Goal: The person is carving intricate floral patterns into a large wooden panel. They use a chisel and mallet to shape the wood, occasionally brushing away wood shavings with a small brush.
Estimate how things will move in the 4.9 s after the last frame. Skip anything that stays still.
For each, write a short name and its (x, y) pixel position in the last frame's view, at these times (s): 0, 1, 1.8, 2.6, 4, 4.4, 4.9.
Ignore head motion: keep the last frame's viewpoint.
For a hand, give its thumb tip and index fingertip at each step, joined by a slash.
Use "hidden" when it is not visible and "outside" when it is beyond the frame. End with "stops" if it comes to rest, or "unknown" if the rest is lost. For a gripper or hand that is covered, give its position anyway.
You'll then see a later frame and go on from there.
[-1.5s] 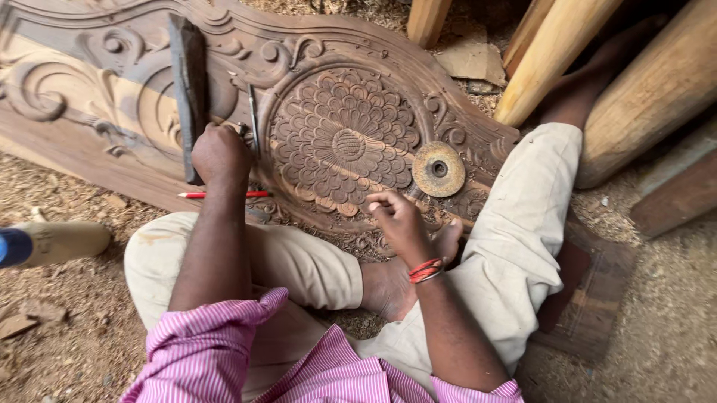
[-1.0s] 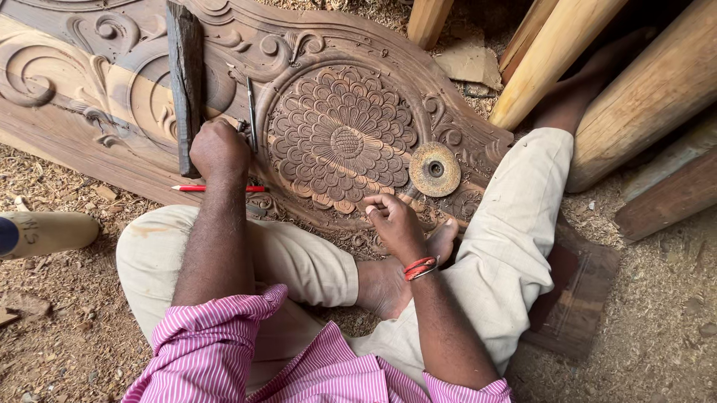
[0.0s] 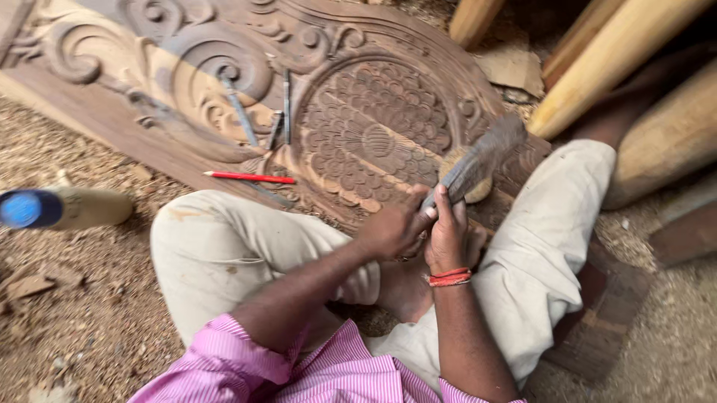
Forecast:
dark wooden mallet stick: (470, 168) (442, 166) (442, 160) (445, 150) (439, 139) (447, 136) (400, 148)
thin metal carving chisel: (287, 106) (291, 72) (362, 121) (364, 135) (367, 130) (364, 131) (354, 135)
left hand: (425, 218)/(424, 197) (294, 91)/(281, 99) (348, 134)/(358, 131) (347, 144)/(358, 143) (347, 141)/(357, 138) (345, 144)/(356, 140) (341, 148)/(352, 145)
right hand: (445, 189)/(436, 180) (420, 193)/(428, 175) (420, 191)/(430, 173) (419, 189)/(451, 160) (410, 186)/(444, 151) (414, 184)/(452, 151) (407, 189)/(430, 151)

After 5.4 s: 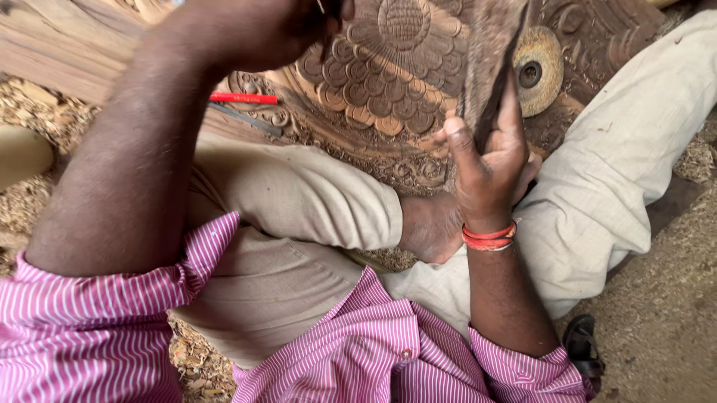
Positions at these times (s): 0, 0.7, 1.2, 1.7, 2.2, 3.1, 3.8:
dark wooden mallet stick: (490, 62) (468, 65) (432, 56) (447, 61) (490, 67) (505, 77) (426, 79)
thin metal carving chisel: (322, 7) (364, 18) (369, 38) (368, 27) (366, 24) (365, 29) hidden
left hand: (333, 31)/(347, 22) (352, 46)/(353, 27) (358, 54)/(354, 38) (348, 53)/(356, 37) (349, 50)/(350, 35) (347, 55)/(351, 42) (336, 58)/(337, 54)
right hand: (456, 120)/(505, 65) (445, 116)/(491, 64) (438, 114)/(485, 61) (445, 115)/(491, 63) (465, 113)/(519, 69) (461, 122)/(523, 73) (429, 134)/(474, 79)

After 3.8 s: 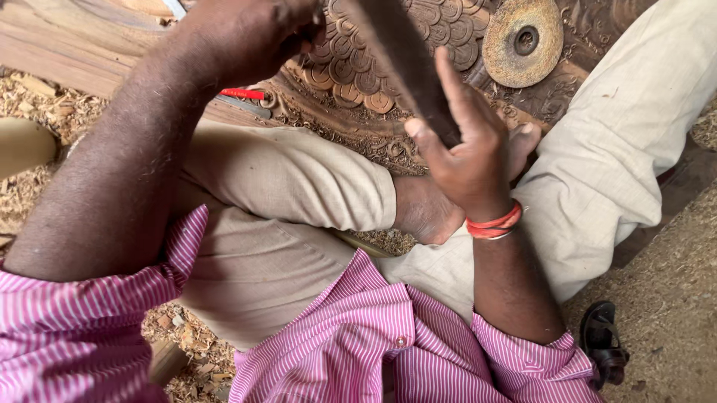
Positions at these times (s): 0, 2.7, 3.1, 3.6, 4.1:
dark wooden mallet stick: (401, 56) (488, 82) (496, 85) (488, 85) (447, 81)
right hand: (410, 116)/(450, 52) (451, 109)/(504, 53) (454, 116)/(511, 60) (455, 117)/(504, 63) (438, 127)/(485, 71)

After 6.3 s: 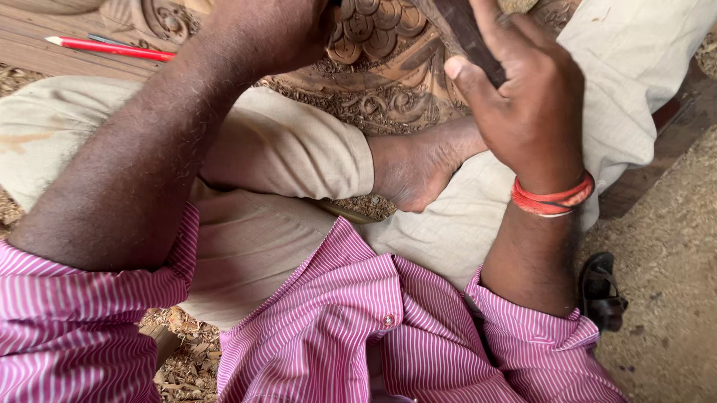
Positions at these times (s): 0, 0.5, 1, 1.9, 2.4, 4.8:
dark wooden mallet stick: (462, 28) (473, 30) (495, 42) (472, 48) (488, 56) hidden
right hand: (467, 59)/outside (470, 64)/outside (473, 69)/outside (468, 81)/(509, 20) (472, 79)/(490, 34) unknown

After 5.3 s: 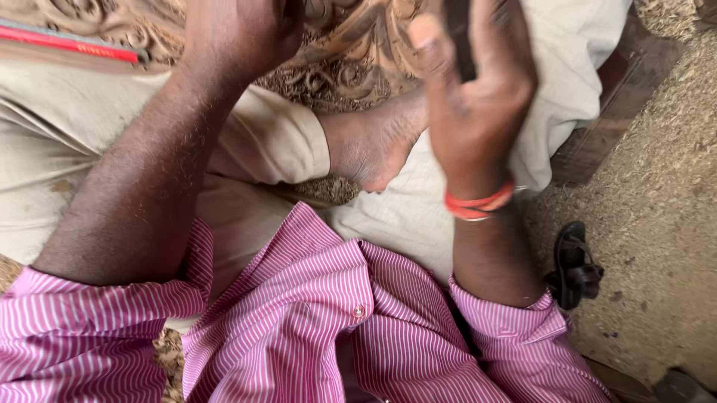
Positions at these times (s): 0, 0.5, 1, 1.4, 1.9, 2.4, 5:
dark wooden mallet stick: (457, 28) (383, 6) outside (460, 20) (486, 21) (456, 31) (440, 19)
left hand: outside/(280, 3) outside outside outside outside outside outside
right hand: (413, 30)/outside (401, 69)/(427, 4) (380, 79)/outside (442, 40)/outside (457, 40)/(456, 13) (423, 49)/outside (437, 43)/outside

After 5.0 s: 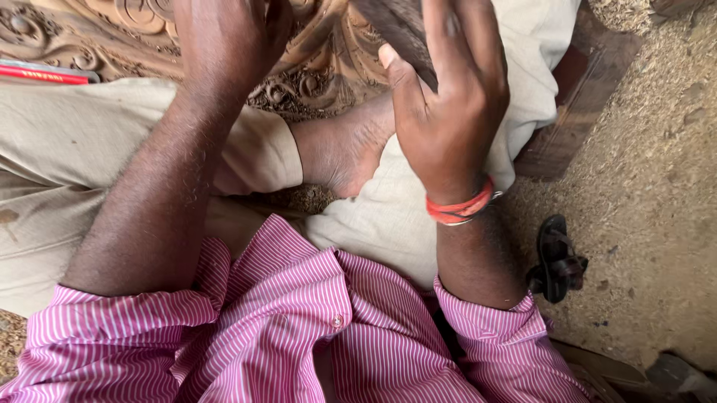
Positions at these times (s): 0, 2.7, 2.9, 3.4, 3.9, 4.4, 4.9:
dark wooden mallet stick: (398, 28) outside outside outside (448, 12) (504, 18) outside
right hand: (399, 51)/outside outside (373, 7)/outside (386, 31)/outside (430, 20)/outside outside outside

